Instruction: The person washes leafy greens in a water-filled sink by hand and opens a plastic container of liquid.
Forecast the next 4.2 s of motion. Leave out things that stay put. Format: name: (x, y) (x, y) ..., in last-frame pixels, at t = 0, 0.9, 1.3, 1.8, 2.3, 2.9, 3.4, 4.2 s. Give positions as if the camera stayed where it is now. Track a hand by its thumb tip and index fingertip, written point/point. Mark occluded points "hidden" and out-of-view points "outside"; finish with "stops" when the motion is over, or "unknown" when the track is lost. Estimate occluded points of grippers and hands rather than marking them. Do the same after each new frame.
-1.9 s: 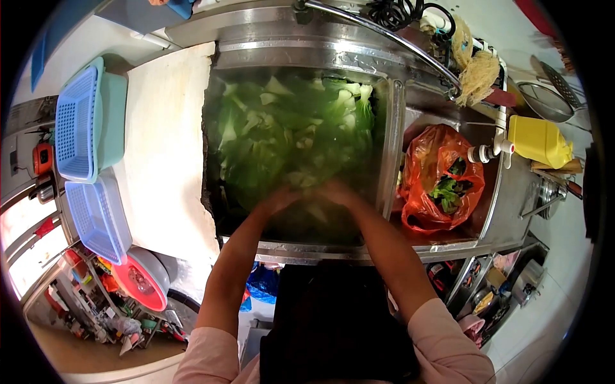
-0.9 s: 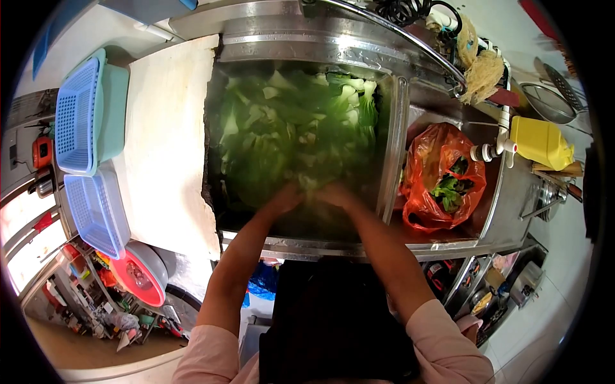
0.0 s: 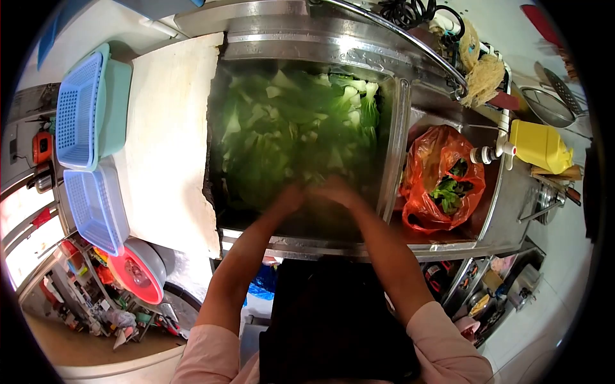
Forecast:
left hand: (308, 190)/(303, 186) (321, 197)/(319, 188) (308, 189)/(313, 183) (305, 190)/(306, 183) (309, 191)/(309, 187) (312, 184)/(316, 183) stops
right hand: (313, 192)/(317, 189) (318, 190)/(322, 193) (320, 184)/(329, 181) (308, 189)/(314, 186) (324, 178)/(330, 180) (318, 193)/(326, 191) (320, 197)/(320, 194) (312, 192)/(321, 186)

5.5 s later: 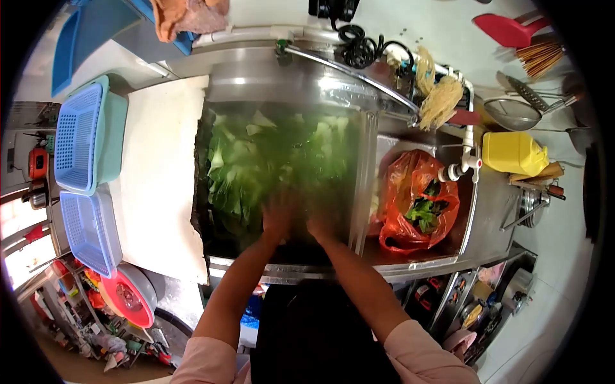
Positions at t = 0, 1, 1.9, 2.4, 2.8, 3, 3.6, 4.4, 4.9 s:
small knife with wooden handle: hidden (324, 235) (335, 238) (347, 243) (344, 246) (344, 246) (348, 247) (347, 254) (358, 250)
left hand: (289, 217)/(294, 191) (321, 180)/(322, 177) (405, 197)/(409, 192) (395, 192)/(402, 190) (394, 202)/(392, 198) (387, 207)/(387, 194) (414, 208)/(418, 206) (394, 213)/(388, 206) (411, 213)/(430, 198)
right hand: (312, 216)/(315, 202) (321, 244)/(327, 234) (331, 248)/(335, 239) (345, 254)/(348, 247) (341, 255)/(344, 246) (347, 258)/(351, 247) (346, 258)/(349, 252) (343, 264)/(346, 255) (357, 259)/(357, 252)

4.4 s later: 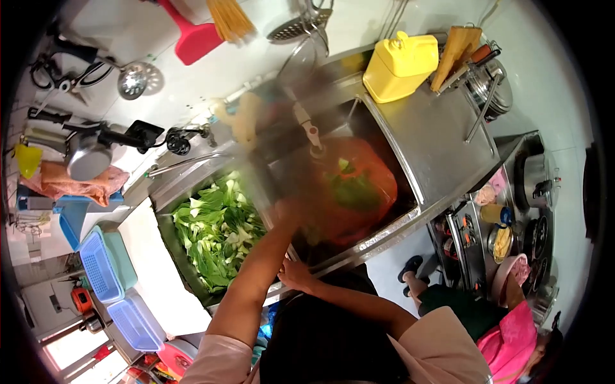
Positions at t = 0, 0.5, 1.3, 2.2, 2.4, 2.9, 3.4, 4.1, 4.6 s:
small knife with wooden handle: (281, 266) (279, 259) hidden hidden hidden hidden hidden (298, 215) hidden
left hand: (302, 215)/(295, 212) (288, 213)/(293, 192) (273, 240)/(284, 219) (272, 248)/(278, 229) (265, 251)/(265, 232) (248, 275)/(242, 260) (244, 276)/(237, 261) (243, 276)/(238, 266) (242, 274)/(240, 269)
right hand: (279, 275)/(282, 267) (280, 267)/(282, 262) (292, 219)/(297, 221) (287, 226)/(293, 228) (292, 223)/(294, 225) (297, 209)/(297, 210) (293, 225)/(289, 221) (291, 226)/(297, 212) unknown

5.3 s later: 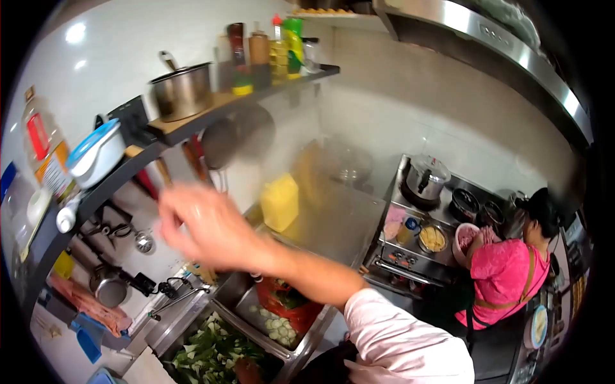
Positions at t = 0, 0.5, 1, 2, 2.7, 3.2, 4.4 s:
plastic oil bottle with red handle: hidden hidden hidden hidden (377, 267) (382, 295) (358, 225)
red bottle cap: hidden hidden hidden hidden hidden (398, 298) (364, 203)
left hand: (251, 364)/(244, 359) (289, 332)/(285, 339) (366, 279)/(364, 276) (363, 277)/(364, 276) (364, 277)/(364, 275) (364, 276)/(363, 275) (358, 210)/(344, 209)
right hand: (170, 229)/(179, 224) (387, 301)/(388, 303) (399, 299)/(397, 301) (404, 294)/(402, 297) (389, 285)/(387, 288) (393, 291)/(395, 294) (366, 220)/(363, 215)

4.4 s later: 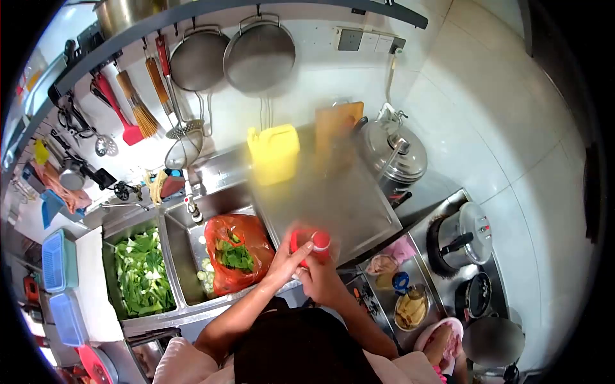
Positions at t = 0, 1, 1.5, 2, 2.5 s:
red bottle cap: (321, 240) (311, 238) (316, 235) (338, 249) (350, 256)
right hand: (300, 267)/(305, 256) (315, 250)/(308, 235) (322, 237)/(316, 225) (341, 251)/(344, 244) (350, 256)/(354, 249)

